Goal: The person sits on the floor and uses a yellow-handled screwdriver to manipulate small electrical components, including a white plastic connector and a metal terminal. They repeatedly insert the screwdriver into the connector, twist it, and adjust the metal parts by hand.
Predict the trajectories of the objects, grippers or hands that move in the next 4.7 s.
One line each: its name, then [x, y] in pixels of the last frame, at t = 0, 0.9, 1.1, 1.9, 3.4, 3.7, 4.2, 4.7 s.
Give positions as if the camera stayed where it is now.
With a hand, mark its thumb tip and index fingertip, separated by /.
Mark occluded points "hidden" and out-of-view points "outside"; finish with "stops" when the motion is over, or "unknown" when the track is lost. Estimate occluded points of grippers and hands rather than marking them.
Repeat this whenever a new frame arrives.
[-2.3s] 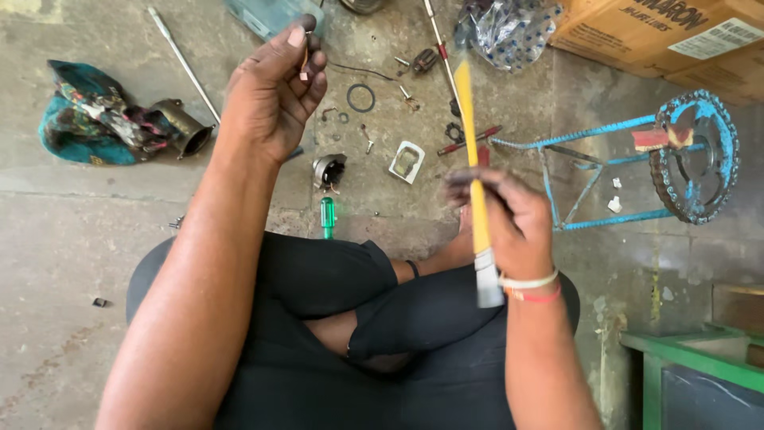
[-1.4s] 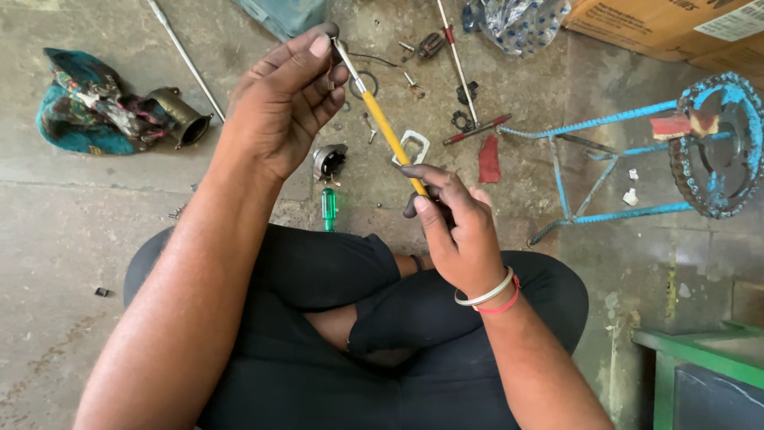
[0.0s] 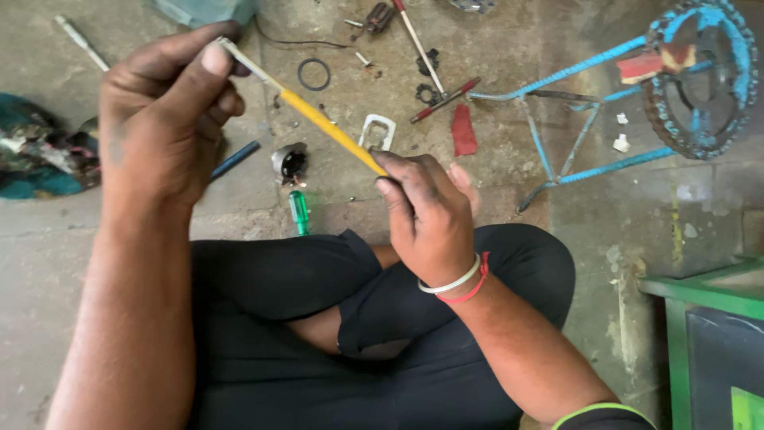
yellow-handled double-ended screwdriver: [358, 152] [365, 155] [354, 168] [396, 163] [483, 130] [421, 116] [468, 142] [404, 175]
metal terminal with copper lead and carbon brush: [223, 44] [175, 81] [202, 90] [295, 103] [246, 80] [225, 63] [227, 67] [248, 96]
left hand: [216, 59]/[218, 39] [192, 81]/[190, 101] [202, 86]/[204, 89] [286, 106]/[289, 101] [232, 77]/[253, 64] [206, 60]/[236, 58] [214, 67]/[227, 48] [278, 113]/[262, 85]
right hand: [382, 177]/[378, 158] [396, 187]/[390, 165] [378, 187]/[370, 175] [399, 174]/[406, 170] [456, 144]/[447, 125] [427, 165]/[414, 149] [447, 165]/[427, 142] [401, 173]/[395, 144]

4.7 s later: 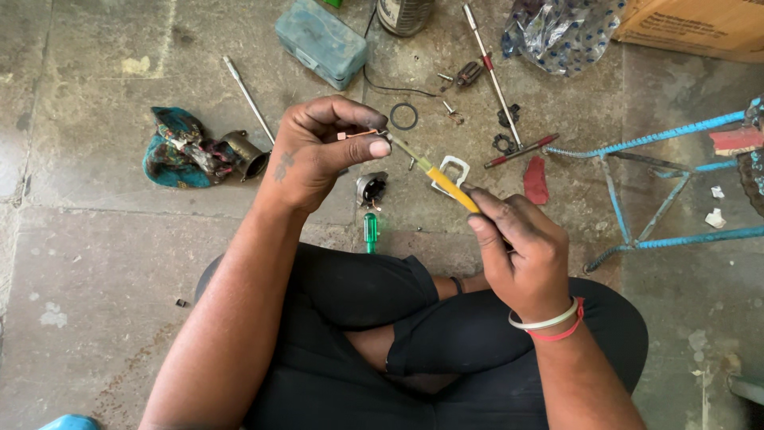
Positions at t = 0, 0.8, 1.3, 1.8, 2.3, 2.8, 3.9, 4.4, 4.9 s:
yellow-handled double-ended screwdriver: [480, 213] [482, 211] [478, 213] [480, 204] [490, 205] [517, 222] [542, 252] [534, 258] [535, 259]
metal terminal with copper lead and carbon brush: [362, 133] [377, 127] [375, 137] [397, 146] [408, 154] [403, 162] [423, 177] [410, 186] [412, 182]
left hand: [382, 148]/[374, 125] [384, 136]/[383, 107] [391, 148]/[393, 118] [409, 156]/[419, 124] [420, 166]/[429, 141] [419, 172]/[420, 154] [431, 186]/[430, 166] stops
right hand: [477, 211]/[476, 185] [474, 212]/[474, 188] [478, 213]/[477, 200] [478, 206]/[477, 202] [487, 200]/[488, 199] [481, 187]/[486, 187] [476, 214]/[477, 196] [475, 215]/[464, 192] [470, 217]/[470, 203]

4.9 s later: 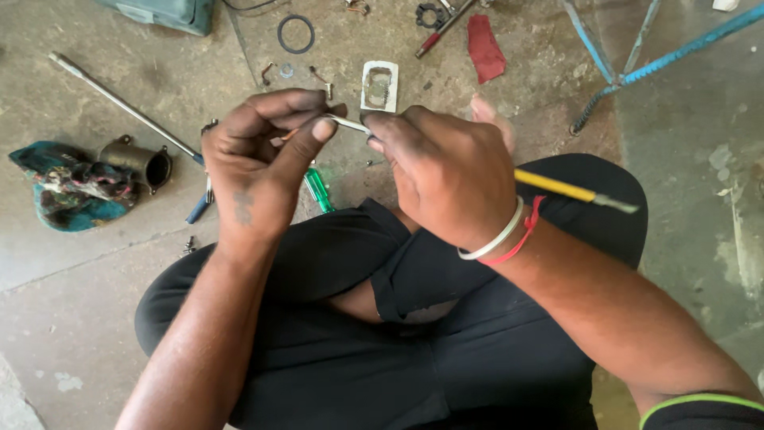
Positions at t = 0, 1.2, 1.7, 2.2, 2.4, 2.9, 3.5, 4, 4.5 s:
yellow-handled double-ended screwdriver: [480, 165] [466, 130] [461, 131] [457, 128] [456, 126] [452, 121] [463, 135] [450, 140] [467, 145]
metal terminal with copper lead and carbon brush: [301, 128] [309, 97] [315, 95] [322, 100] [321, 115] [322, 123] [309, 128] [314, 133] [325, 137]
left hand: [326, 128]/[314, 99] [293, 107]/[300, 86] [294, 101]/[309, 87] [299, 103]/[316, 95] [305, 107]/[319, 93] [298, 110]/[310, 89] [293, 104]/[295, 102] [303, 108]/[304, 104] [313, 110]/[313, 114]
right hand: [385, 144]/[376, 126] [392, 122]/[370, 88] [387, 121]/[368, 88] [385, 119]/[369, 87] [383, 116]/[368, 86] [381, 114]/[377, 89] [391, 129]/[394, 103] [377, 126]/[373, 112] [376, 132]/[380, 120]

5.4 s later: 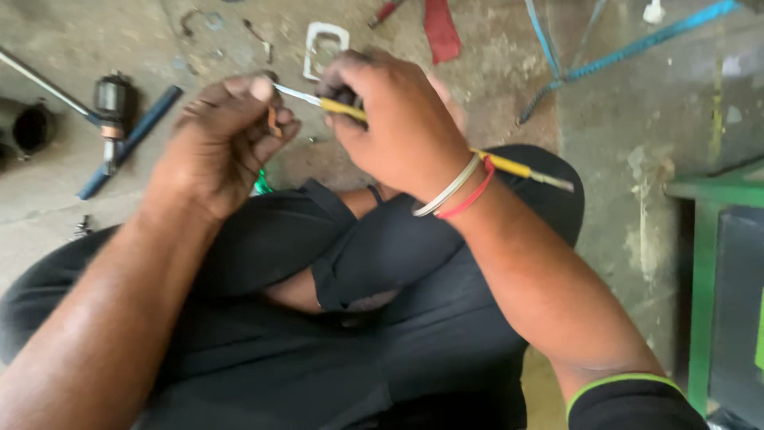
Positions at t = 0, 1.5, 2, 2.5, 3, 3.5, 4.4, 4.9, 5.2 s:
yellow-handled double-ended screwdriver: [424, 137] [444, 65] [421, 65] [405, 82] [395, 108] [347, 114] stops
metal terminal with copper lead and carbon brush: [272, 115] [259, 100] [247, 101] [222, 82] [195, 40] [187, 11] [199, 24] [199, 41] [160, 32]
small metal terminal bolt: [312, 140] [312, 140] [312, 140] [312, 140] [280, 93] outside [168, 9] [191, 18] [205, 20]
left hand: [260, 85]/[264, 87] [232, 82]/[245, 47] [216, 77]/[245, 34] [188, 54]/[214, 28] [161, 27]/outside [154, 16]/outside [173, 35]/[183, 2] [183, 48]/[174, 19] [162, 59]/[128, 12]
right hand: [322, 108]/[326, 87] [382, 27]/[389, 21] [355, 67]/[342, 41] [365, 123]/[365, 126] [309, 139]/[316, 127] outside [217, 20]/outside [242, 24]/outside [247, 13]/outside

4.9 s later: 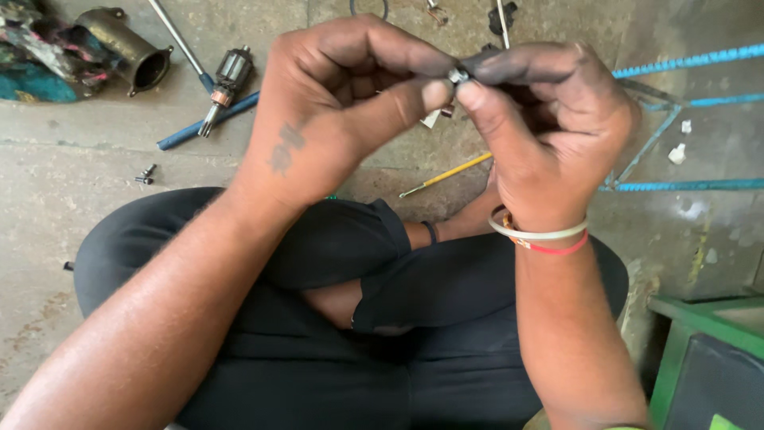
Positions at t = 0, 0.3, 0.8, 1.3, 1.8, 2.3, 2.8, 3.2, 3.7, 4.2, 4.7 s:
metal terminal with copper lead and carbon brush: [451, 93] [460, 87] [463, 116] [455, 145] [454, 164] [459, 168] [450, 179] [453, 175] [462, 156] [473, 128] [448, 149]
small metal terminal bolt: [460, 76] [476, 83] [488, 109] [488, 138] [500, 157] [507, 160] [487, 172] [502, 168] [515, 132] [495, 109] [480, 118]
left hand: [435, 93]/[441, 70] [436, 102]/[451, 66] [447, 126]/[455, 98] [435, 158]/[443, 136] [437, 176]/[445, 149] [449, 181]/[451, 158] [439, 195]/[441, 165] [442, 193]/[444, 165] [462, 156]/[466, 124] [456, 116]/[470, 93] [441, 118]/[470, 85]
right hand: [470, 86]/[502, 74] [488, 83]/[512, 71] [489, 116]/[525, 102] [489, 141]/[527, 128] [490, 162]/[539, 145] [497, 166]/[542, 152] [472, 179]/[517, 165] [499, 173]/[530, 145] [508, 151]/[550, 126] [495, 116]/[523, 96] [485, 127]/[506, 112]

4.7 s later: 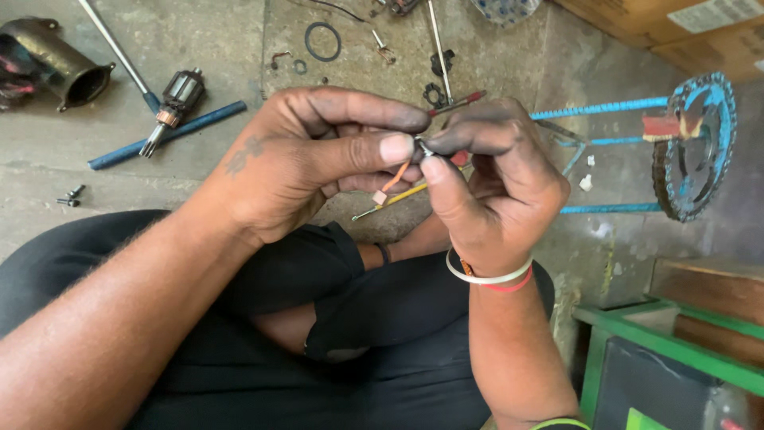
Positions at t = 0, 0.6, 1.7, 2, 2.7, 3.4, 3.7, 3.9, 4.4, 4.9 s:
metal terminal with copper lead and carbon brush: [399, 173] [412, 176] [411, 171] [410, 173] [413, 155] [423, 161] [425, 162] [426, 161] [410, 151] [317, 75]
small metal terminal bolt: [425, 148] [418, 146] [411, 145] [409, 144] [412, 149] [425, 158] [427, 158] [428, 156] [419, 142] [340, 173]
left hand: [393, 146]/[416, 119] [392, 151]/[405, 131] [393, 149]/[397, 118] [390, 152]/[394, 122] [404, 161]/[402, 128] [407, 169]/[408, 141] [408, 168]/[411, 136] [404, 171]/[407, 144] [395, 159]/[394, 133] [312, 38]/[316, 32]
right hand: [430, 155]/[446, 143] [423, 153]/[440, 145] [434, 150]/[406, 148] [433, 149]/[411, 141] [430, 141]/[413, 151] [445, 145]/[430, 154] [454, 148]/[429, 153] [452, 141]/[424, 153] [432, 137]/[424, 142] [352, 182]/[371, 180]

